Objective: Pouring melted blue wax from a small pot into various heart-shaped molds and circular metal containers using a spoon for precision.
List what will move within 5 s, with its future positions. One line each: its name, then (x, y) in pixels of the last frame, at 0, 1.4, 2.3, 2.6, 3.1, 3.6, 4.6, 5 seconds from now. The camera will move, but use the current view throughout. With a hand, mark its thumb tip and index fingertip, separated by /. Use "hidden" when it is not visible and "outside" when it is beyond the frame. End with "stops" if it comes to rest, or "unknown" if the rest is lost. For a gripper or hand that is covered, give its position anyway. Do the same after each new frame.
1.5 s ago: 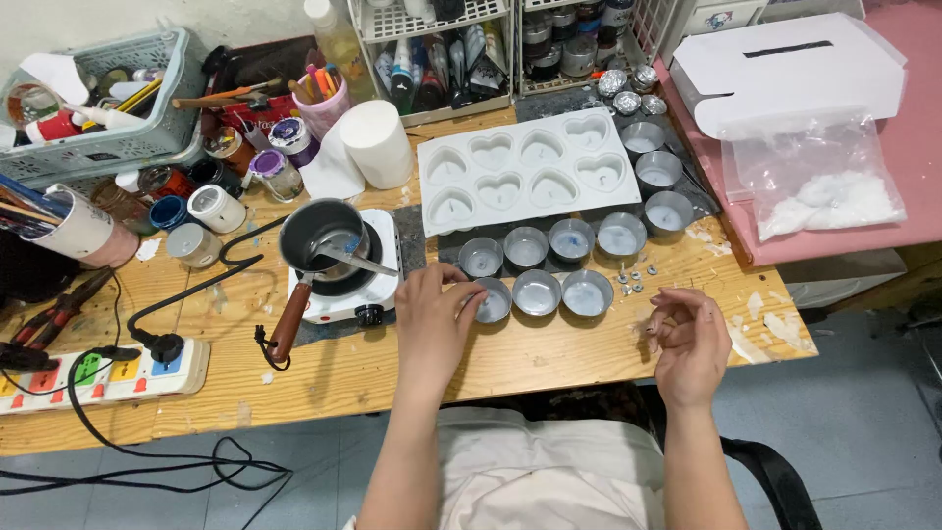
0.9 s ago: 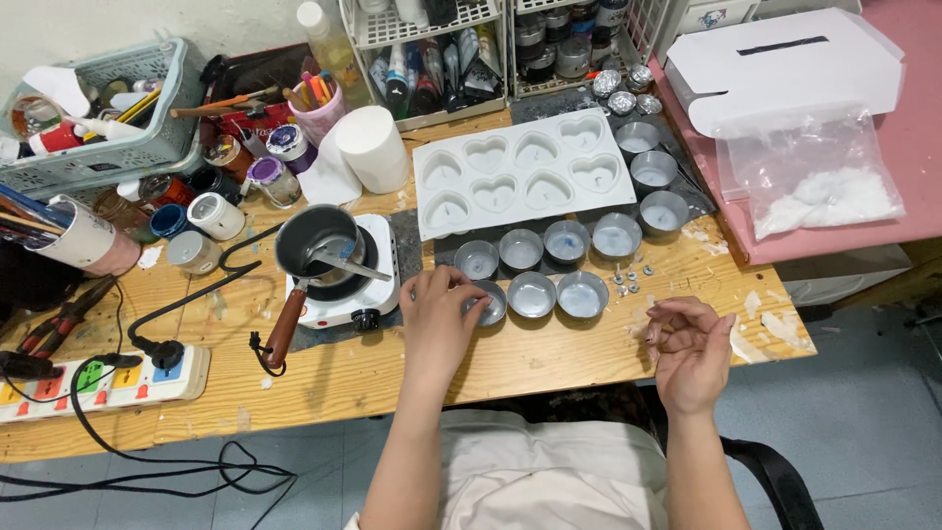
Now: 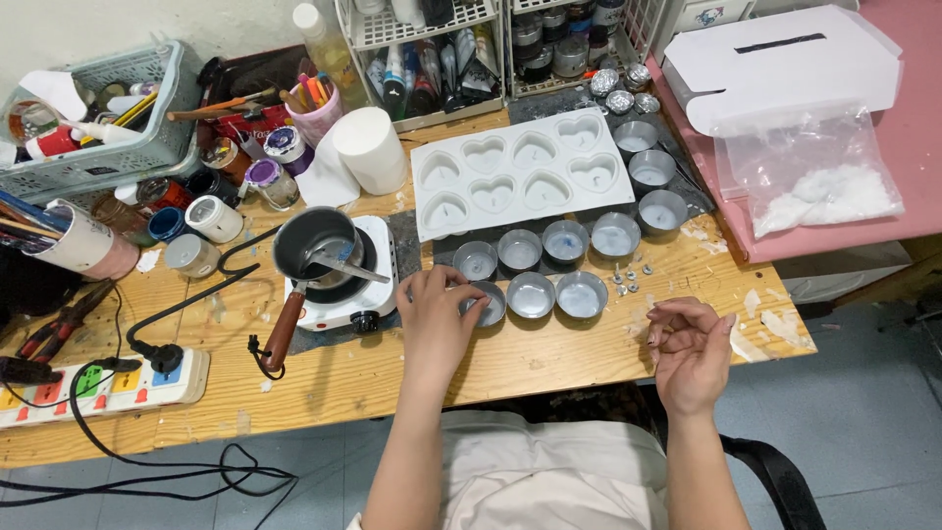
small candle wick with metal base: (621, 291) (621, 291) (621, 291) (621, 291) (621, 291) (628, 288) (653, 311) (652, 321)
left hand: (486, 307)/(479, 299) (486, 304)/(480, 297) (486, 304)/(480, 298) (483, 301)/(475, 294) (533, 328)/(528, 312) (613, 309)/(614, 292) (651, 324)/(649, 311) (652, 332)/(644, 323)
right hand: (737, 318)/(664, 311) (736, 318)/(665, 311) (735, 318)/(665, 312) (735, 318)/(668, 311) (668, 284)/(676, 272) (632, 297)/(640, 279) (659, 322)/(660, 315) (658, 329)/(657, 321)

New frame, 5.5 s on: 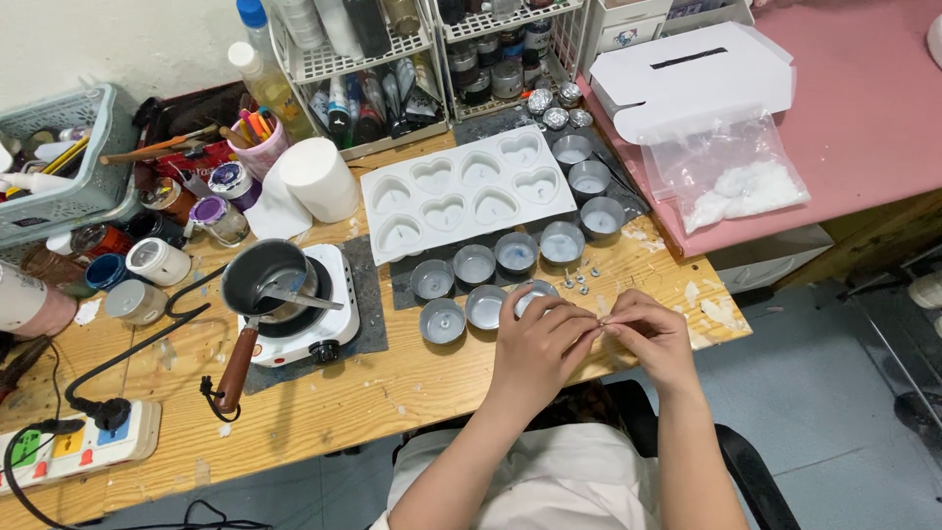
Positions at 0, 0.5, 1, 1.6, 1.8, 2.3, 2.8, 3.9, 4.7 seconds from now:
small candle wick with metal base: (602, 324) (544, 267) (480, 243) (479, 234) (483, 244) (479, 251) (478, 253) (470, 270) (471, 271)
left hand: (596, 335)/(592, 326) (540, 278)/(535, 265) (478, 252)/(472, 242) (474, 248)/(471, 230) (473, 249)/(473, 239) (471, 248)/(473, 238) (470, 250)/(467, 239) (468, 270)/(464, 267) (469, 270)/(465, 267)
right hand: (607, 332)/(607, 325) (554, 273)/(555, 263) (490, 249)/(487, 237) (517, 212)/(515, 202) (497, 242)/(487, 222) (484, 261)/(481, 248) (482, 262)/(481, 251) (492, 241)/(483, 230) (493, 239)/(484, 231)

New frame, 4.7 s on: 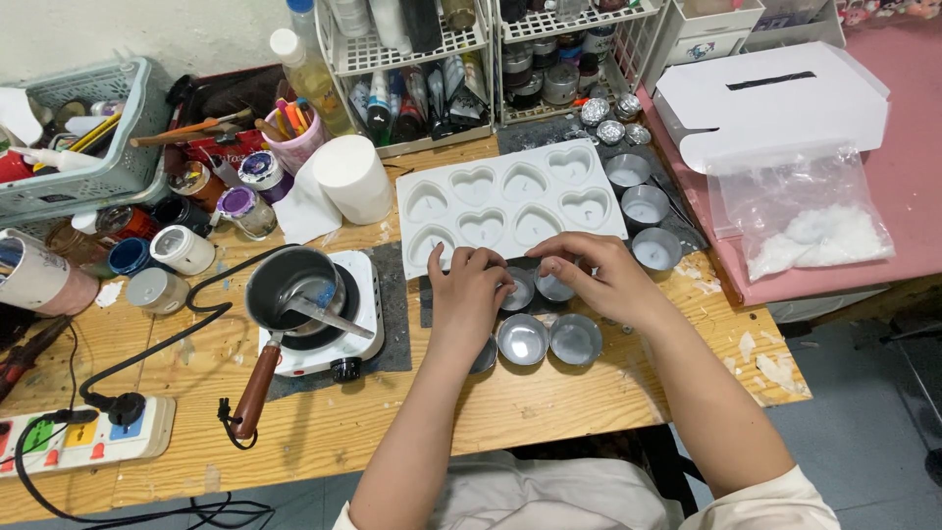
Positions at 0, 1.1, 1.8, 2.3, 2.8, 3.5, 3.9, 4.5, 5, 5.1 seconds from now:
small candle wick with metal base: (630, 324) (630, 324) (630, 324) (651, 314) (658, 324) (610, 333) (622, 345) (615, 329) (604, 314) (600, 294)
left hand: (509, 289)/(505, 286) (511, 258)/(507, 236) (641, 328)/(642, 313) (633, 322)/(631, 316) (665, 335)/(664, 324) (605, 345)/(613, 326) (613, 356)/(625, 331) (610, 339)/(611, 323) (597, 324)/(603, 308) (579, 304)/(588, 283)
right hand: (543, 265)/(533, 253) (553, 256)/(540, 248) (661, 324)/(668, 310) (654, 332)/(662, 315) (657, 342)/(661, 321) (605, 347)/(607, 333) (613, 357)/(610, 339) (629, 332)/(626, 314) (615, 318)/(613, 309) (615, 301)/(613, 292)

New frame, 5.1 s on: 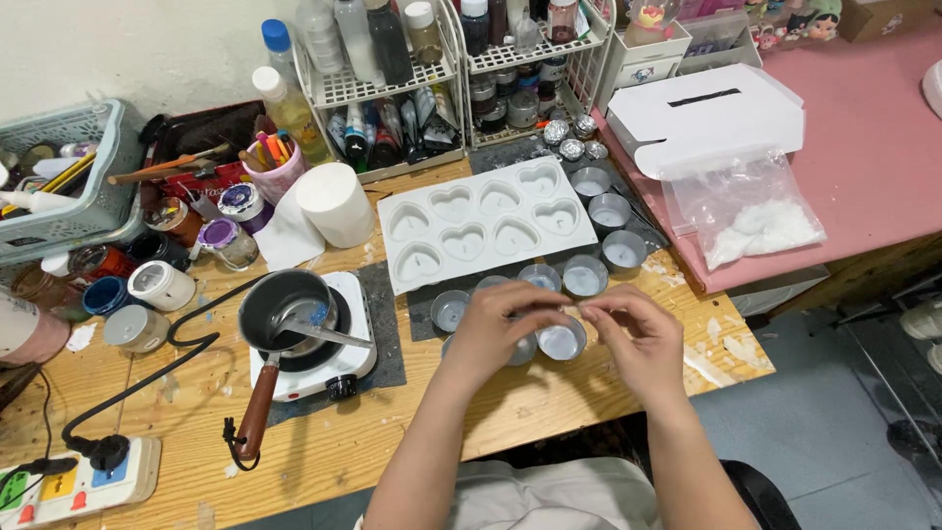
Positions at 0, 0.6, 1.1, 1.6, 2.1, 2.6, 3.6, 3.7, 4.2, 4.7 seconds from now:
small candle wick with metal base: (577, 308) (532, 287) stops
small candle wick with metal base: (604, 317) (604, 317) (604, 317) (604, 317) (604, 317) (597, 316) (593, 345) stops
left hand: (559, 318)/(565, 298) (481, 270)/(477, 269) (483, 266)/(478, 269) (485, 268)/(480, 271) (545, 305)/(541, 296) (581, 353)/(583, 344) (592, 352)/(585, 336) (593, 354)/(587, 338) (591, 355)/(587, 338) (586, 347)/(578, 333)
right hand: (591, 314)/(589, 306) (537, 291)/(541, 282) (537, 293)/(539, 285) (539, 292)/(542, 282) (609, 316)/(618, 305) (598, 321)/(604, 311) (591, 356)/(593, 336) (593, 355)/(594, 336) (595, 356)/(592, 338) (588, 361)/(587, 338)

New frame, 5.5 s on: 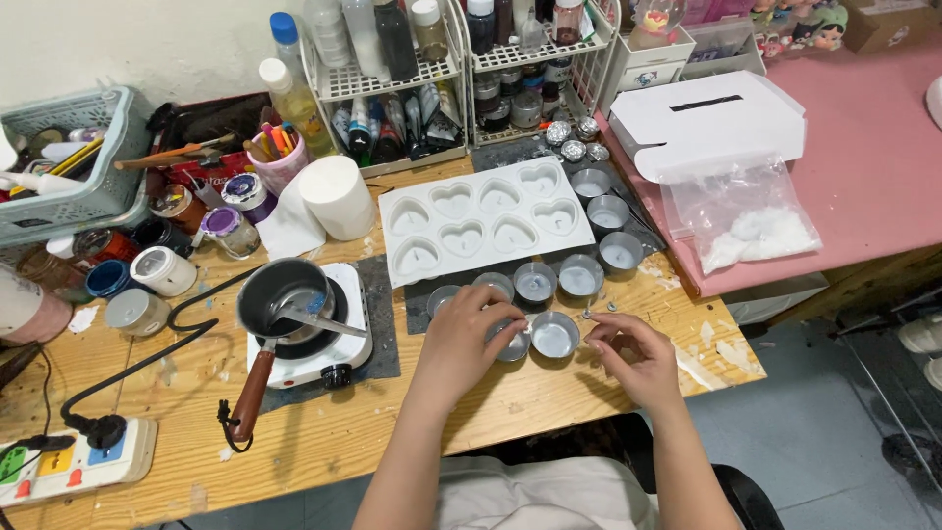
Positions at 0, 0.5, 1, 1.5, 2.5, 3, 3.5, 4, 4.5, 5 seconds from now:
small candle wick with metal base: (525, 325) (506, 336) (505, 336) (508, 339) hidden hidden hidden hidden hidden hidden
small candle wick with metal base: (587, 314) (587, 314) (587, 314) (587, 314) (592, 310) (567, 372) (565, 377) (565, 365) (566, 372) (569, 364)
left hand: (521, 329)/(516, 320) (505, 340)/(496, 332) (505, 336)/(496, 330) (509, 342)/(500, 333) (536, 337)/(533, 329) (556, 378)/(560, 361) (556, 383)/(559, 367) (559, 388)/(557, 342) (558, 377)/(560, 357) (562, 379)/(560, 358)
right hand: (593, 345)/(594, 316) (600, 338)/(594, 317) (605, 335)/(596, 317) (628, 317)/(618, 308) (593, 316)/(599, 313) (560, 379)/(564, 368) (564, 388)/(565, 373) (571, 381)/(569, 364) (578, 379)/(573, 368) (583, 372)/(581, 363)

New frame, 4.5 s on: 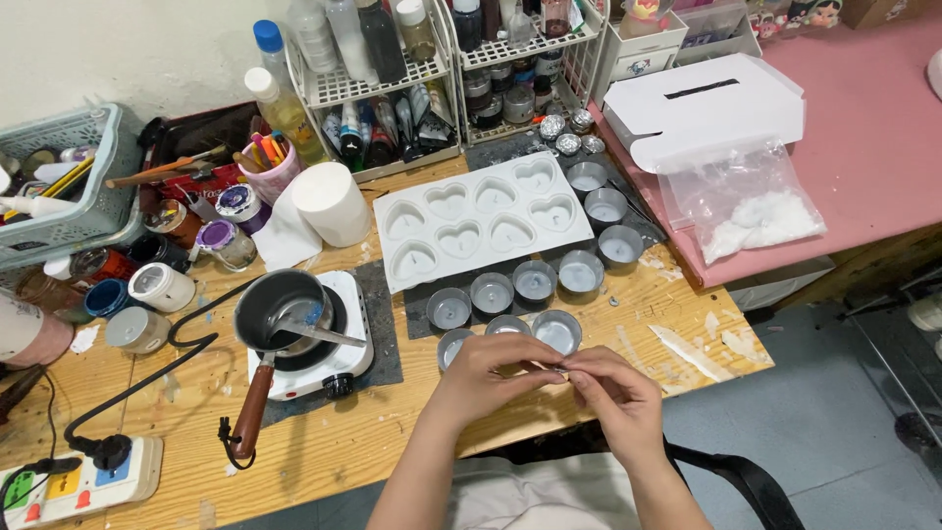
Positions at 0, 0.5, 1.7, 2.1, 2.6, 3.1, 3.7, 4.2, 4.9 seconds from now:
small candle wick with metal base: (565, 372) (568, 365) (555, 334) stops
small candle wick with metal base: (614, 300) (614, 300) hidden hidden hidden (611, 296) (563, 356) (570, 358) (583, 259)
left hand: (556, 379)/(558, 358) (560, 381)/(557, 360) (495, 306)/(494, 298) (491, 303)/(490, 297) (491, 304)/(490, 298) (493, 307)/(493, 299) (549, 367)/(553, 341) (555, 375)/(562, 353) (518, 333)/(516, 311)
right hand: (578, 378)/(573, 368) (583, 372)/(581, 363) (565, 340)/(564, 329) (562, 342)/(560, 333) (575, 329)/(575, 317) (610, 299)/(620, 287) (579, 366)/(578, 355) (586, 365)/(582, 355) (596, 260)/(594, 252)

